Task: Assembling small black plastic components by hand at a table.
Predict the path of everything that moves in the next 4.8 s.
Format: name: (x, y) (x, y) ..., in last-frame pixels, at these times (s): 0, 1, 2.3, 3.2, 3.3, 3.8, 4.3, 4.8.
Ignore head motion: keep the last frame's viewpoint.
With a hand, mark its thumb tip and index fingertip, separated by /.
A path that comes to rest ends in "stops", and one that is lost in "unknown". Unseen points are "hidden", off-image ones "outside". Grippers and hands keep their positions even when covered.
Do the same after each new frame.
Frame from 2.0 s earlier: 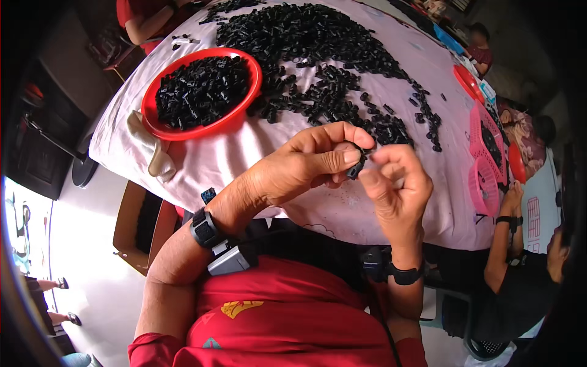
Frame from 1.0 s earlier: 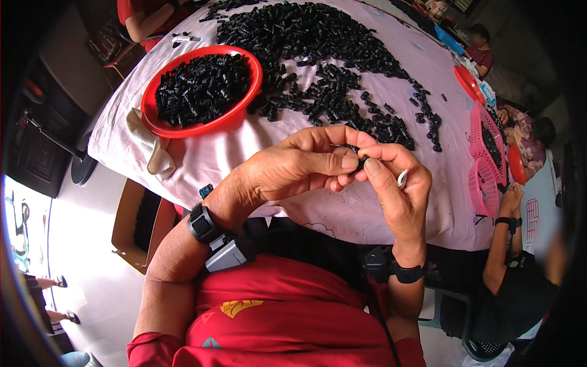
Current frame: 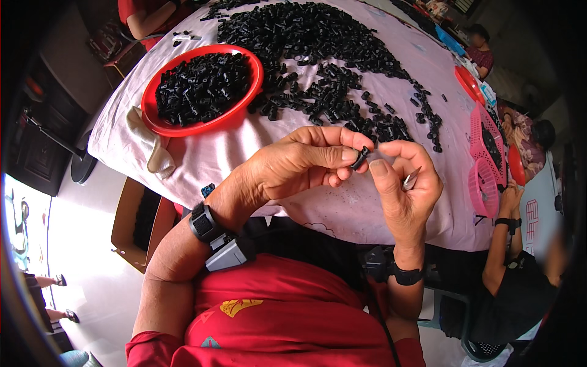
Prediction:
small metal blade with white wrapped handle: (410, 180) (381, 171) (377, 172) (396, 178) (401, 174) (395, 180) (384, 195) (380, 169)
left hand: (351, 153)/(368, 146) (353, 157)/(368, 152) (350, 156)/(365, 152) (348, 148)/(362, 149) (348, 142)/(363, 143) (349, 139)/(361, 143) (351, 141)/(363, 145) (354, 149)/(368, 153)
right hand: (370, 164)/(381, 156) (339, 182)/(380, 175) (338, 182)/(375, 176) (368, 161)/(367, 151) (373, 157)/(374, 148) (358, 166)/(369, 152) (351, 169)/(368, 164) (341, 178)/(375, 166)

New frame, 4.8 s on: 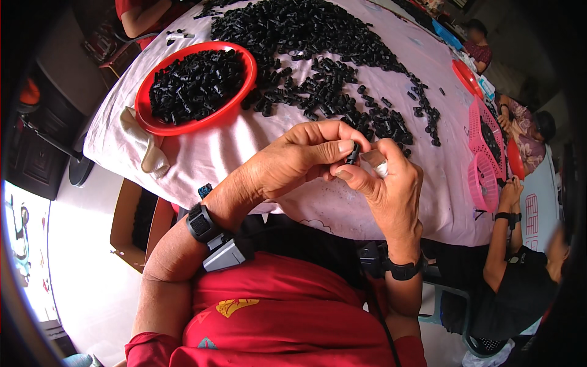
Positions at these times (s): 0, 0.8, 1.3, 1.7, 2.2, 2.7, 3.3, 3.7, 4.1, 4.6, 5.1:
small metal blade with white wrapped handle: (377, 163) (374, 163) (373, 163) (373, 165) (392, 174) (404, 172) (398, 171) (407, 169) (407, 171) (398, 165) (386, 168)
left hand: (350, 143)/(364, 147) (351, 147)/(364, 150) (351, 148)/(364, 151) (352, 147)/(364, 152) (348, 140)/(363, 137) (350, 147)/(364, 146) (349, 144)/(359, 143) (213, 54)/(221, 50) (286, 97)/(296, 81) (318, 108)/(321, 105) (343, 133)/(357, 144)
right hand: (336, 174)/(372, 161) (333, 175)/(372, 161) (334, 175)/(372, 162) (334, 175)/(373, 169) (354, 159)/(370, 144) (375, 149)/(367, 151) (368, 151)/(365, 151) (378, 149)/(377, 152) (379, 150)/(378, 156) (371, 152)/(372, 154) (351, 163)/(364, 155)

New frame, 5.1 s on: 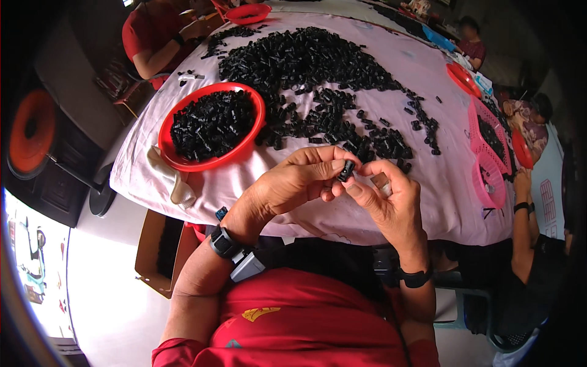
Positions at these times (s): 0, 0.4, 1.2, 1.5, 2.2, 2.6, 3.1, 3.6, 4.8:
small black plastic part: (347, 171) (354, 177) (354, 177) (357, 180) (358, 179) (358, 180) (357, 180) (357, 180) (359, 171)
left hand: (341, 160)/(356, 166) (349, 168)/(365, 168) (348, 166)/(364, 167) (351, 172)/(368, 172) (352, 171)/(370, 172) (353, 172)/(368, 174) (353, 173)/(367, 174) (354, 173)/(368, 175) (346, 163)/(358, 163)
right hand: (351, 184)/(363, 176) (347, 191)/(369, 177) (344, 194)/(373, 179) (340, 201)/(376, 185) (339, 200)/(378, 186) (339, 199)/(379, 187) (340, 198)/(378, 187) (342, 195)/(372, 185) (358, 182)/(368, 165)

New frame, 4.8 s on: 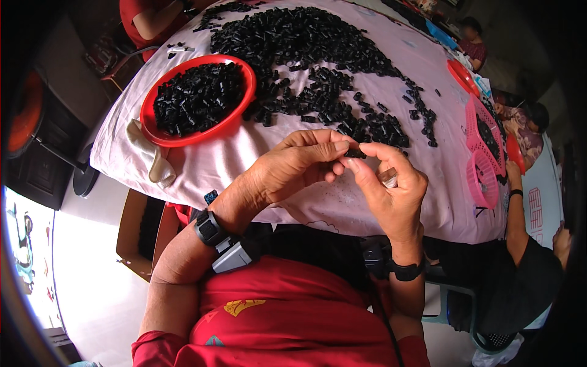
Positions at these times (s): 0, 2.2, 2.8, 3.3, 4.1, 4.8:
small metal blade with white wrapped handle: (389, 178) (377, 171) (376, 170) (372, 169) (372, 169) (382, 174)
left hand: (342, 144)/(354, 145) (348, 157)/(361, 152) stops
right hand: (354, 166)/(366, 148) (339, 179)/(374, 169) (336, 180)/(377, 175) (333, 180)/(377, 174) (335, 179)/(376, 175) (343, 174)/(370, 168)

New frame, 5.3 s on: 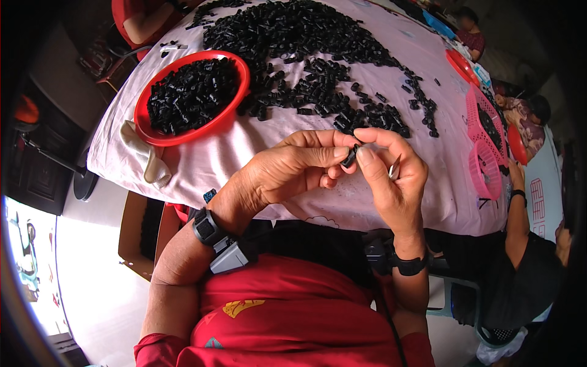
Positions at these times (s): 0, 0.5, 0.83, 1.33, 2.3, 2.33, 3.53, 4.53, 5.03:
small black plastic part: (351, 156) (354, 143) (352, 143) (350, 148) (350, 157) (351, 157) (352, 156) (352, 145) (357, 150)
small metal blade with white wrapped handle: (394, 169) (396, 172) (389, 180) (377, 188) (373, 165) (373, 165) (372, 164) (389, 173) (392, 173)
left hand: (344, 148)/(357, 148) (340, 137)/(357, 134) (339, 135)/(357, 133) (341, 138)/(359, 135) (345, 149)/(363, 149) (346, 149)/(364, 149) (348, 152)/(364, 152) (338, 131)/(351, 136) (343, 148)/(352, 147)
right hand: (363, 152)/(359, 144) (361, 153)/(364, 143) (353, 158)/(363, 148) (347, 160)/(358, 139) (332, 176)/(370, 165) (332, 176)/(371, 165) (333, 177)/(372, 166) (358, 155)/(365, 142) (362, 155)/(359, 140)

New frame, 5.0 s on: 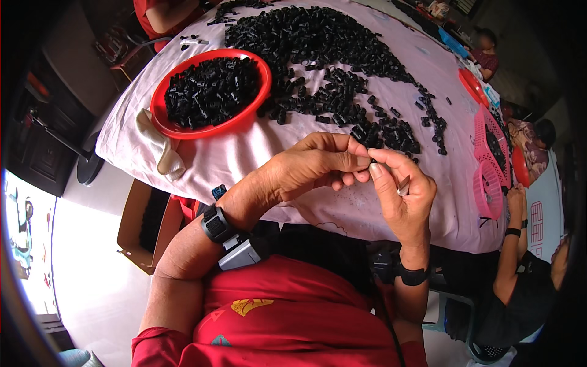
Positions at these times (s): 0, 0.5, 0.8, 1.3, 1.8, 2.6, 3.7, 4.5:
small metal blade with white wrapped handle: (404, 186) (408, 183) (397, 179) (388, 172) (386, 172) (387, 171) (401, 184) (405, 180)
right hand: (377, 166)/(376, 152) (381, 163)/(381, 148) (365, 172)/(385, 158) (353, 179)/(382, 163) (352, 177)/(385, 172) (352, 175)/(387, 172) (373, 167)/(375, 152) (378, 163)/(376, 155)

